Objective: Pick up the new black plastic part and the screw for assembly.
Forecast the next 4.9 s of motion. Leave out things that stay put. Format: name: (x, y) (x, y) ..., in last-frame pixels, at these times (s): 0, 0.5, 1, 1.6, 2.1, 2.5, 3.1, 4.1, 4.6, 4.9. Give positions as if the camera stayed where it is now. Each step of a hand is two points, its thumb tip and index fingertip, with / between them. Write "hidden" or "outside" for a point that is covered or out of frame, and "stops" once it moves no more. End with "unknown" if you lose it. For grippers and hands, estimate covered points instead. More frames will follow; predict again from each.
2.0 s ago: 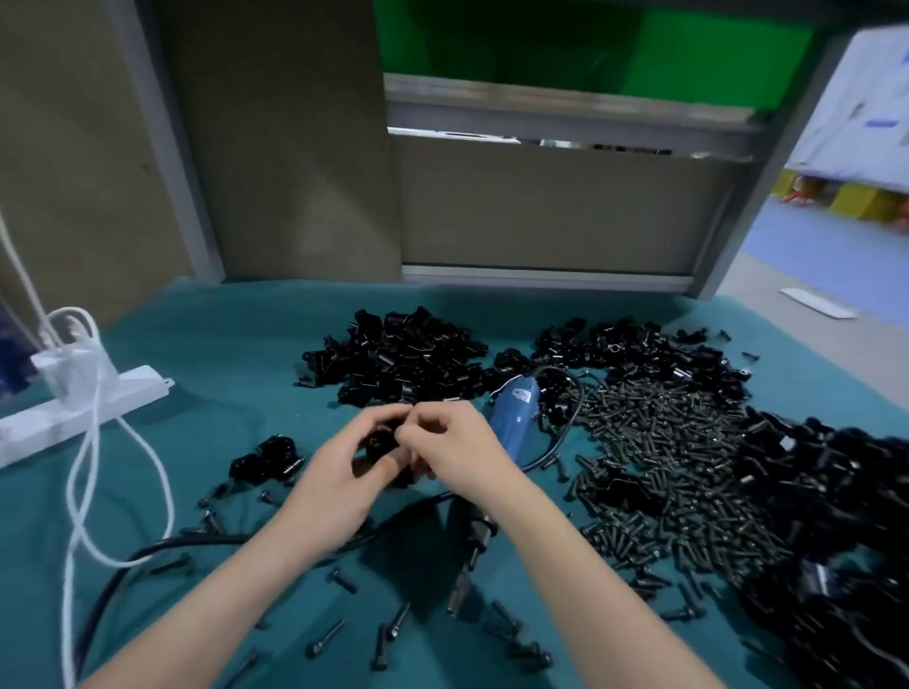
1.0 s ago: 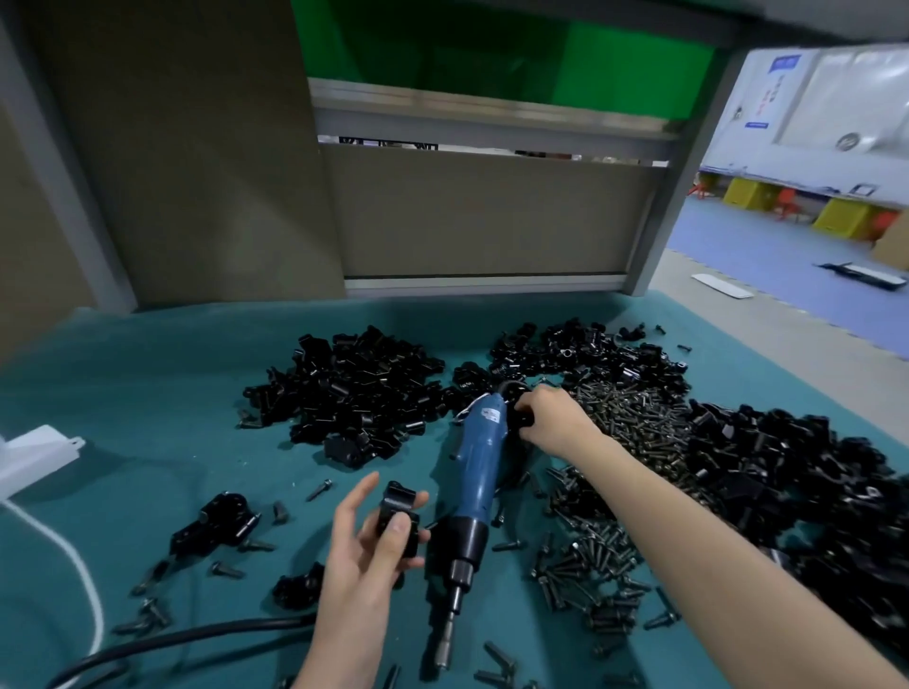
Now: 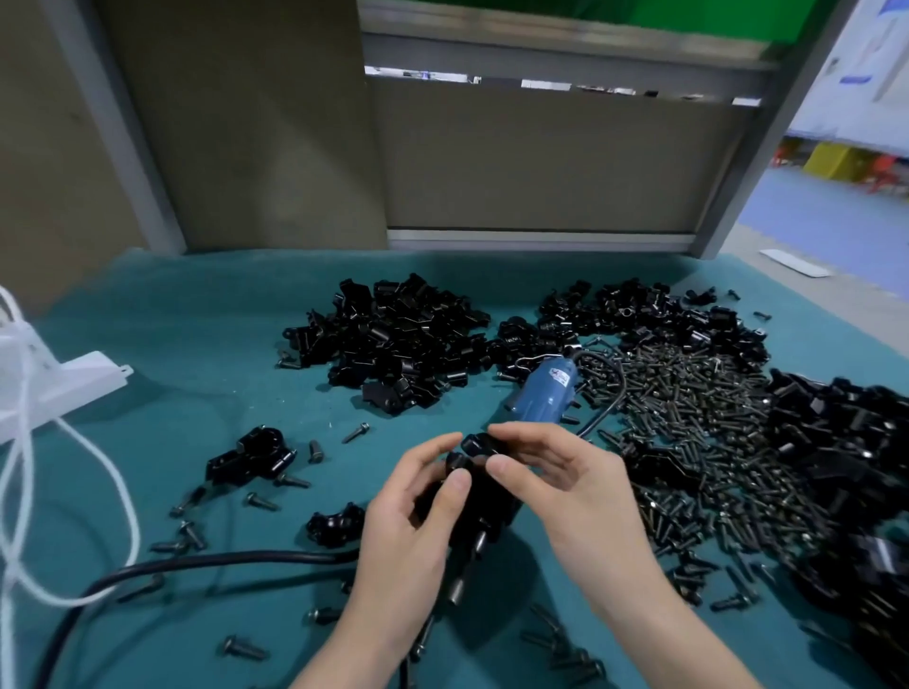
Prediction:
black plastic clamp body: (454, 486) (471, 486) (469, 488) (501, 501) (595, 538) (599, 543) (598, 538) (597, 548) stops
black plastic clamp cap: (480, 448) (484, 462) (475, 468) (505, 474) hidden hidden hidden hidden hidden hidden
metal screw: hidden hidden hidden hidden hidden hidden (732, 583) (590, 530) stops
left hand: (467, 478)/(472, 443) (465, 479)/(479, 443) (470, 476)/(478, 444) (496, 487)/(505, 455) (591, 564)/(602, 521) (590, 563)/(600, 530) (595, 569)/(599, 543) (600, 568)/(601, 550) (605, 562)/(593, 547) (601, 564)/(589, 567)
right hand: (485, 464)/(486, 432) (493, 473)/(488, 446) (482, 490)/(479, 463) (503, 509)/(500, 457) (601, 559)/(613, 516) (612, 571)/(610, 475) (777, 591)/(721, 573) (604, 522)/(585, 516) (580, 507)/(556, 500) (568, 522)/(557, 504)

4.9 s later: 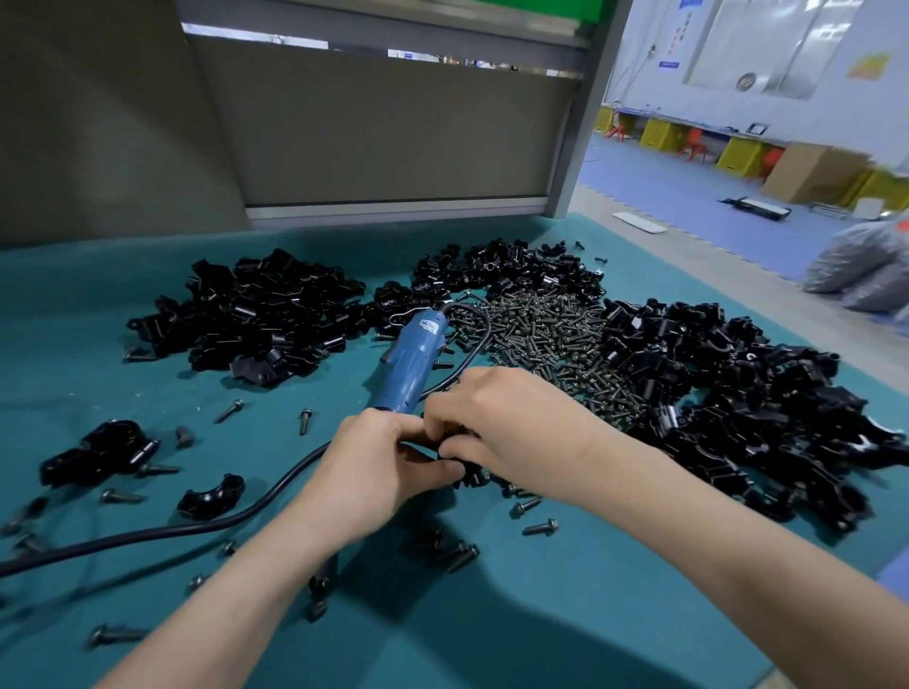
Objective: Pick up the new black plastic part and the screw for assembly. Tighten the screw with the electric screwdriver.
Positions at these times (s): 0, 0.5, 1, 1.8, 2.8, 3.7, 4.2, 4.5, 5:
blue electric screwdriver: (398, 389) (398, 389) (398, 389) (398, 389) (398, 389) (398, 389) (405, 392) (426, 340) (459, 303)
black plastic clamp body: (457, 457) (462, 445) (464, 443) (463, 444) (462, 442) (243, 473) (231, 488) (228, 481) (261, 485)
metal screw: hidden hidden (551, 343) (472, 391) (472, 418) (287, 438) (239, 456) (233, 449) (273, 454)
left hand: (468, 468)/(455, 470) (465, 470)/(459, 447) (463, 468)/(457, 445) (464, 467)/(451, 449) (454, 464)/(455, 446) (312, 445)/(298, 429) (279, 458)/(287, 458) (287, 445)/(282, 467) (300, 466)/(301, 498)
right hand: (433, 437)/(425, 426) (546, 325)/(527, 320) (574, 336)/(553, 336) (469, 410)/(468, 396) (457, 404)/(446, 441) (317, 399)/(295, 439) (384, 350)/(443, 332) (438, 289)/(433, 308) (470, 239)/(443, 249)

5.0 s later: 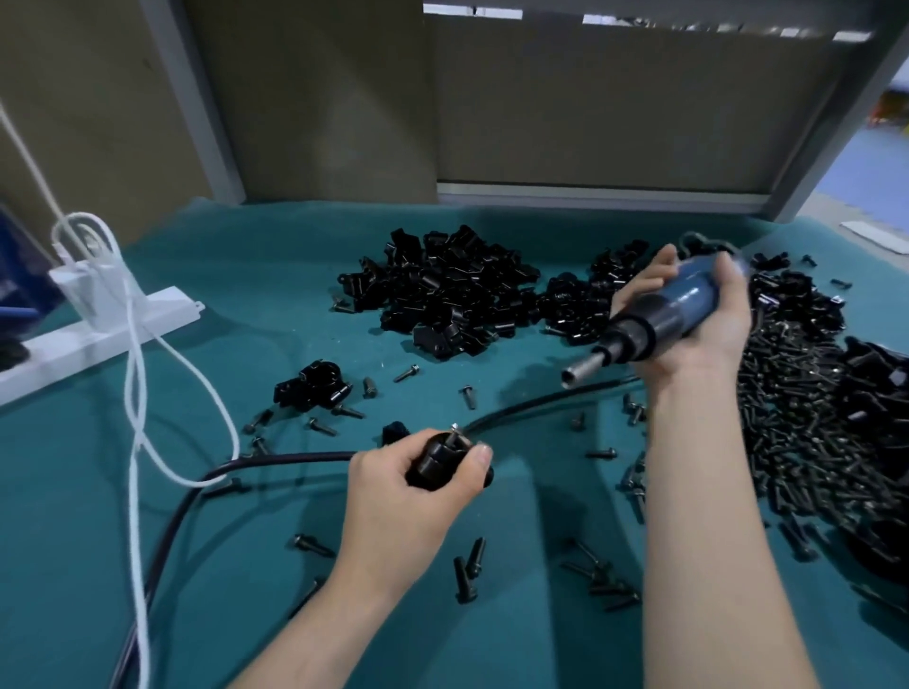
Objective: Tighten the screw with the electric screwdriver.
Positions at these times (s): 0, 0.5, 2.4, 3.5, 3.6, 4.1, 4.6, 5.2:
blue electric screwdriver: (665, 313) (620, 305) hidden (716, 291) (682, 276) (680, 255) (632, 257) (645, 256)
black plastic clamp body: (442, 459) (450, 474) hidden (415, 462) (418, 467) stops
left hand: (485, 454)/(470, 480) (499, 475)/(463, 493) unknown
right hand: (704, 241)/(663, 248) (663, 212)/(631, 243) unknown

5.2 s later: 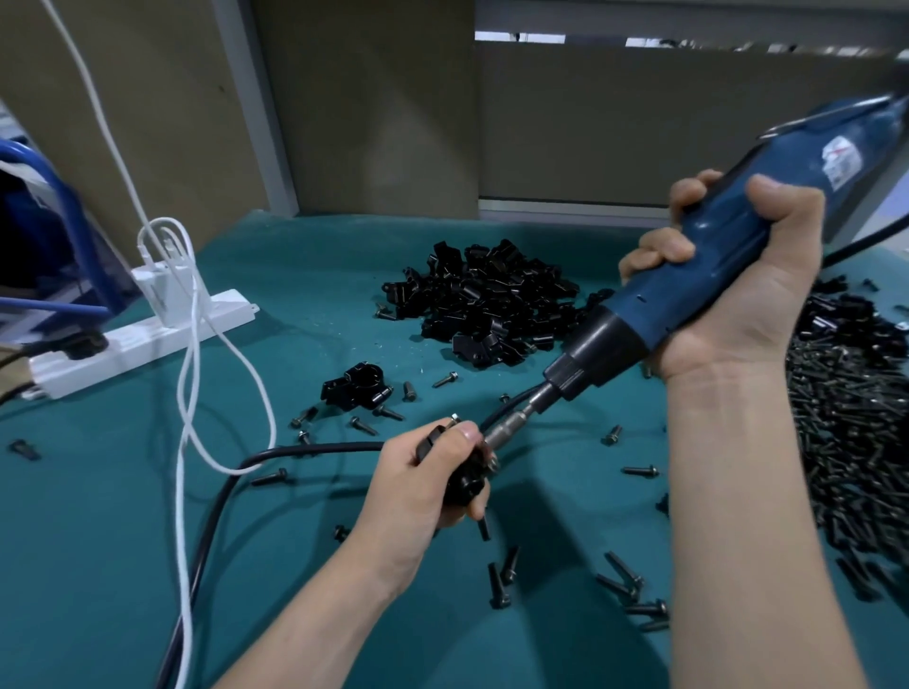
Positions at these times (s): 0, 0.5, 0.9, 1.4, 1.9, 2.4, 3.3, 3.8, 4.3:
blue electric screwdriver: (696, 270) (690, 265) (677, 267) (657, 267) (644, 271) (634, 277) (698, 290) (732, 291) (723, 293)
black plastic clamp body: (459, 472) (451, 468) (454, 474) (447, 467) (443, 468) (436, 468) (469, 479) (488, 485) (483, 488)
left hand: (477, 433)/(494, 468) (469, 431)/(485, 457) (468, 427)/(479, 475) (457, 423)/(471, 468) (449, 419)/(469, 461) (438, 414)/(460, 461) unknown
right hand: (736, 188)/(705, 191) (726, 184)/(688, 180) (702, 184)/(674, 182) (674, 195)/(652, 193) (659, 201)/(638, 201) (639, 207)/(625, 210) (743, 210)/(701, 189) (787, 223)/(756, 209) (753, 214)/(729, 215)

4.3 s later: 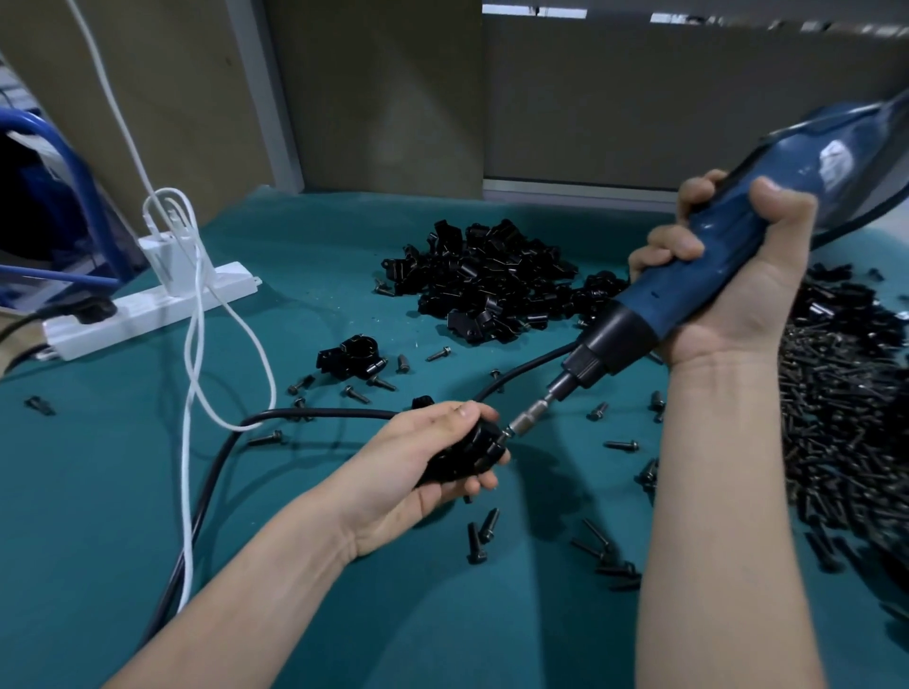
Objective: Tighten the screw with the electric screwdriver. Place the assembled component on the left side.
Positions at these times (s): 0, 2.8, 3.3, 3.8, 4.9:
blue electric screwdriver: (699, 266) (621, 423) (622, 432) (623, 443) (623, 443)
black plastic clamp body: (464, 450) (492, 378) outside hidden hidden
left hand: (478, 414)/(501, 425) (565, 398)/(532, 394) outside (515, 310)/(513, 265) unknown
right hand: (736, 189)/(711, 189) (614, 318)/(634, 356) unknown

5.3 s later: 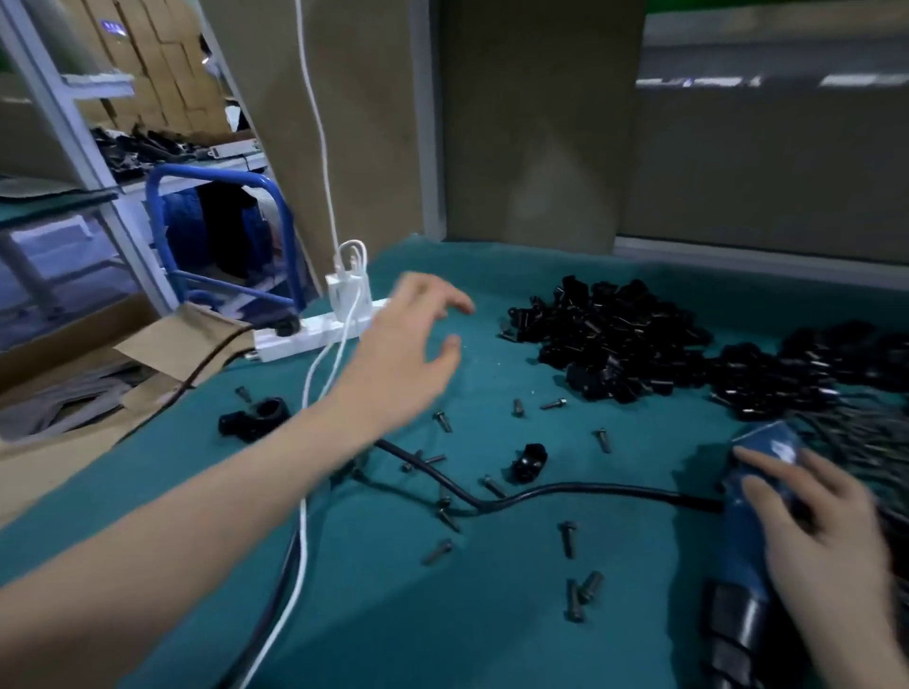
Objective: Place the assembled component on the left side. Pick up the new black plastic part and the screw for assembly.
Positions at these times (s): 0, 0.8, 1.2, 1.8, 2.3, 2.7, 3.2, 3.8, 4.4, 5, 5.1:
black plastic clamp body: hidden hidden hidden (817, 348) (609, 468) (600, 491) (608, 488) (634, 497) (625, 506) stops
black plastic clamp cap: hidden hidden hidden (875, 335) (723, 441) (637, 465) (647, 473) (665, 506) (652, 514) stops
left hand: (441, 333)/(456, 303) (812, 352)/(813, 339) (795, 382)/(796, 379) (895, 321)/(908, 325) (634, 476)/(661, 409) (620, 522)/(637, 428) (613, 513)/(645, 434) (644, 526)/(649, 447) (627, 535)/(641, 489) stops
right hand: (725, 466)/(715, 446) (757, 488)/(771, 480) (762, 491)/(774, 486) (829, 443)/(884, 416) (702, 456)/(722, 442) (632, 479)/(644, 476) (625, 480)/(642, 471) (622, 513)/(637, 488) (629, 537)/(618, 470) (633, 537)/(631, 463) (632, 539)/(629, 468)

